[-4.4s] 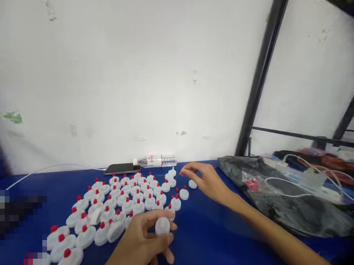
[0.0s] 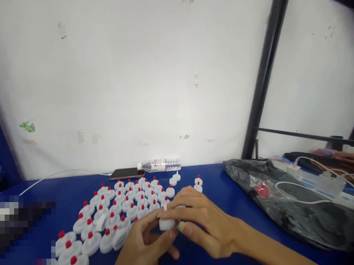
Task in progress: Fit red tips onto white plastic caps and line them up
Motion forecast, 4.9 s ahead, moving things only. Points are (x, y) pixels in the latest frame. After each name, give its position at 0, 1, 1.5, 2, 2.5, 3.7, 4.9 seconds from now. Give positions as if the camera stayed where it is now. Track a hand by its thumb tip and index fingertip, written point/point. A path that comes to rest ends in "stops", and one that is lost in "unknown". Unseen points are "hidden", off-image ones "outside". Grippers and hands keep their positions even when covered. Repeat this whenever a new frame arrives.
small red tip: hidden (181, 204) (174, 204) (172, 215) (174, 217) hidden hidden
right hand: (180, 232)/(156, 219) (182, 205)/(181, 204) (177, 202)/(175, 203) (173, 210)/(171, 212) (171, 228)/(165, 211) (165, 232)/(153, 219) (167, 250)/(158, 221)

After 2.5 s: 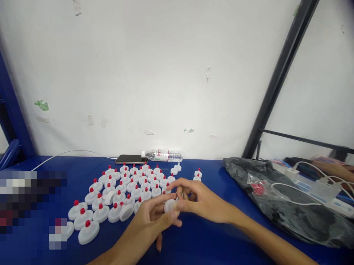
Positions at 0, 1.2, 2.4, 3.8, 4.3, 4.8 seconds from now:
white plastic cap: (170, 207) (166, 203) (167, 208) (190, 175) hidden hidden
white plastic cap: (174, 171) (174, 171) (174, 171) (174, 171) (174, 171) (181, 179)
left hand: (181, 208)/(180, 195) (179, 205)/(183, 198) (172, 197)/(180, 201) (175, 204)/(185, 224) (179, 213)/(185, 232) (179, 216)/(185, 233)
right hand: (173, 207)/(168, 194) (168, 209)/(157, 198) (168, 224)/(161, 201) (189, 171)/(187, 171) (180, 178)/(172, 171) (182, 175)/(176, 172)

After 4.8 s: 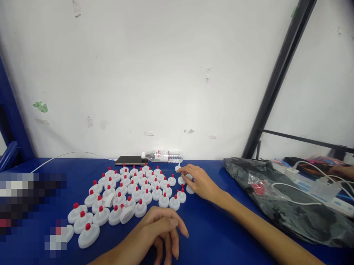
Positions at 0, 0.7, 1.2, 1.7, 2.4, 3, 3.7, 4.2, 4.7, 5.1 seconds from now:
white plastic cap: (181, 180) (177, 217) (176, 216) (175, 212) (172, 210) (173, 221) (172, 220) (187, 175) (179, 185) (179, 185)
small red tip: hidden hidden (181, 185) (179, 174) (176, 197) hidden hidden (186, 170) (181, 180) (181, 180)
left hand: (180, 217)/(187, 235) (184, 209)/(185, 212) (183, 208)/(182, 209) (184, 207)/(185, 215) (181, 203)/(184, 205) (177, 205)/(186, 214) (187, 219)/(189, 227) (174, 201)/(185, 211) (177, 208)/(185, 220) (178, 209)/(184, 221)
right hand: (183, 176)/(177, 173) (182, 189)/(176, 186) (183, 188)/(180, 188) (185, 179)/(179, 176) (179, 199)/(175, 198) (174, 218)/(171, 214) (176, 233)/(172, 227) (188, 172)/(186, 170) (184, 171)/(178, 169) (177, 163)/(180, 173)

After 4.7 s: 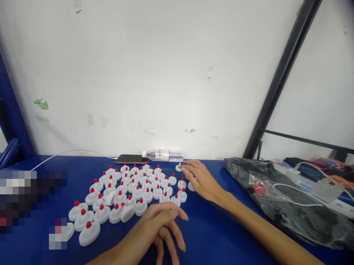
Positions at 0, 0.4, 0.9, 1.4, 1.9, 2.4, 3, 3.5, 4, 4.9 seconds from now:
white plastic cap: (179, 168) (178, 168) (171, 205) (170, 216) (171, 218) (170, 211) (169, 214) (171, 222) stops
small red tip: hidden hidden hidden hidden hidden (181, 183) (177, 206) hidden hidden hidden
left hand: (178, 208)/(186, 220) (179, 209)/(185, 221) (183, 208)/(182, 197) (178, 232)/(183, 208) (181, 230)/(181, 207) (186, 214)/(181, 219) (187, 219)/(184, 216) (176, 207)/(187, 210) (179, 205)/(193, 215) (175, 210)/(186, 213)
right hand: (185, 171)/(179, 169) (178, 163)/(181, 173) (182, 197)/(170, 204) (183, 183)/(178, 184) (181, 191)/(179, 191) (184, 183)/(182, 187) (177, 202)/(176, 205) (174, 216)/(164, 201) (172, 212)/(161, 207) (174, 247)/(161, 209)

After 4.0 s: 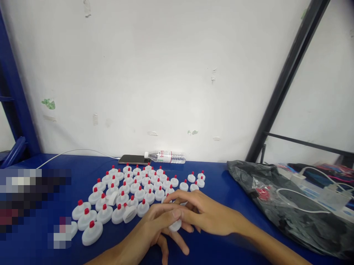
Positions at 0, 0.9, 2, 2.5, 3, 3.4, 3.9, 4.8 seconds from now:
white plastic cap: (175, 224) (172, 223) (173, 221) (177, 211) (173, 219) (175, 218) (177, 218) (174, 214)
left hand: (182, 206)/(196, 217) (178, 211)/(188, 215) (187, 220)/(191, 227) (189, 221)/(189, 240) (180, 201)/(191, 219) (181, 199)/(188, 219) (180, 202)/(182, 219) (179, 196)/(185, 211)
right hand: (174, 214)/(164, 208) (176, 249)/(164, 210) (174, 246)/(162, 213) (176, 239)/(161, 213) (171, 237)/(173, 216) (174, 232)/(179, 217) (174, 232)/(181, 213) (174, 226)/(171, 214)

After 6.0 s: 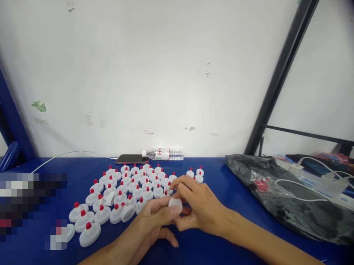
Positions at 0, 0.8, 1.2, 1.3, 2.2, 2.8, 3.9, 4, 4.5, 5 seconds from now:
white plastic cap: (175, 205) (174, 215) (173, 200) (169, 198) (167, 192) (166, 189) (171, 191) (171, 195) (174, 203) (175, 208)
left hand: (183, 207)/(190, 206) (186, 223)/(187, 230) (176, 193)/(185, 205) (180, 199)/(178, 202) (172, 192)/(164, 192) (172, 190)/(164, 182) (180, 203)/(178, 186) (184, 210)/(180, 189) (187, 216)/(189, 198) (187, 224)/(187, 201)
right hand: (181, 213)/(178, 202) (175, 231)/(184, 214) (174, 211)/(173, 199) (172, 212)/(172, 199) (187, 173)/(186, 188) (176, 196)/(178, 187) (171, 203)/(166, 181) (171, 208)/(164, 188) (169, 227)/(172, 201) (174, 227)/(174, 206)

